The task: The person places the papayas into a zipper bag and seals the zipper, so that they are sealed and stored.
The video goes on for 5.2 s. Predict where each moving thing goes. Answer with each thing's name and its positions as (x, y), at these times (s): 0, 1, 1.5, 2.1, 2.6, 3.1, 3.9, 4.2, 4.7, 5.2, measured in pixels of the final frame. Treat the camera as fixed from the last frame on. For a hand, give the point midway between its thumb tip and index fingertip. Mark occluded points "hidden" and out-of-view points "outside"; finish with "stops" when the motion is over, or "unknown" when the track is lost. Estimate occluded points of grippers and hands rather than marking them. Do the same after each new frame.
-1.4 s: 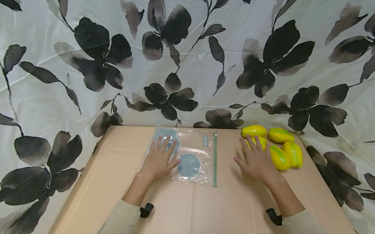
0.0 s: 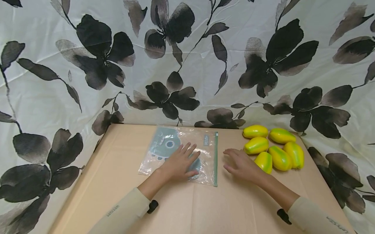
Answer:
left hand: (198, 163) (208, 173) (209, 176) (209, 176) (209, 176) (210, 168) (213, 164) (212, 165) (211, 163) (206, 159)
right hand: (223, 160) (217, 176) (216, 176) (214, 173) stops

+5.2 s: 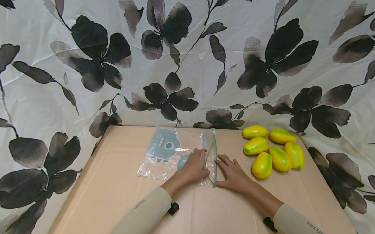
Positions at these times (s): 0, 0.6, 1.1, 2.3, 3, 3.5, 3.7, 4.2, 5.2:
left hand: (205, 161) (209, 159) (205, 161) (206, 162) (211, 167) (211, 167) (211, 166) (209, 164) (209, 164)
right hand: (213, 173) (213, 173) (213, 172) (213, 156) stops

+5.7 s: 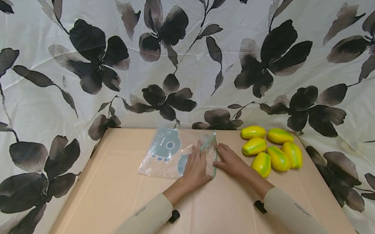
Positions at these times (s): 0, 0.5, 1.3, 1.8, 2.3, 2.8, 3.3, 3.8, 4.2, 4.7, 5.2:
yellow-green papaya: (261, 165) (261, 165) (261, 165) (260, 166) (259, 167) (254, 166) (243, 156) (235, 153) (227, 150) (218, 149) (213, 148)
right hand: (213, 155) (225, 150) (257, 168) (262, 166) (261, 167) (254, 168) (242, 157) (236, 153) (228, 151) (219, 149) (214, 147)

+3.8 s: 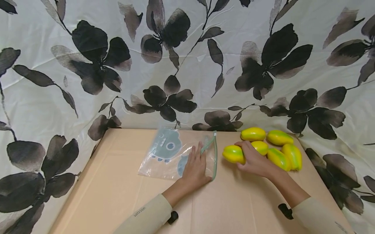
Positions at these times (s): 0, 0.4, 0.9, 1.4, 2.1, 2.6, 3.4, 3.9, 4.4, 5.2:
yellow-green papaya: (236, 155) (228, 152) (218, 150) (214, 149) (210, 146) (205, 144) (202, 141) stops
right hand: (236, 154) (229, 152) (219, 150) (214, 149) (215, 149) (213, 148) (214, 146) (230, 146) (248, 149) (255, 150)

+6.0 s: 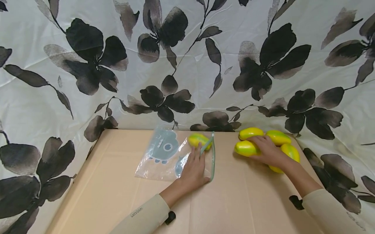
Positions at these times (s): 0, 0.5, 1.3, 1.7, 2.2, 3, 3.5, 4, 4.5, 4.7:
yellow-green papaya: (200, 142) (200, 142) (199, 142) (196, 141) (194, 141) (188, 141) stops
yellow-green papaya: (247, 149) (234, 149) (221, 148) (216, 150) (213, 152) (205, 151) (201, 149) stops
right hand: (248, 149) (235, 150) (221, 148) (217, 151) (220, 152) (213, 151) (211, 148) (221, 150) (245, 151) (256, 155)

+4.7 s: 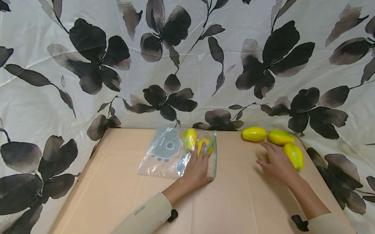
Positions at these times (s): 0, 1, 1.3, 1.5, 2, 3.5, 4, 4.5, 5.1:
yellow-green papaya: (190, 140) (190, 140) (190, 140) (190, 140) (190, 140) (188, 141) (182, 138) (179, 136) (179, 136)
yellow-green papaya: (203, 148) (203, 148) (203, 148) (203, 148) (203, 148) (200, 147) (195, 147) (191, 148) (188, 149)
yellow-green papaya: (278, 161) (277, 161) (275, 161) (273, 161) (266, 157) (222, 153) (215, 150) (208, 147) (202, 143)
right hand: (259, 153) (276, 163) (275, 164) (273, 163) (265, 160) (224, 154) (221, 152) (216, 150) (214, 142)

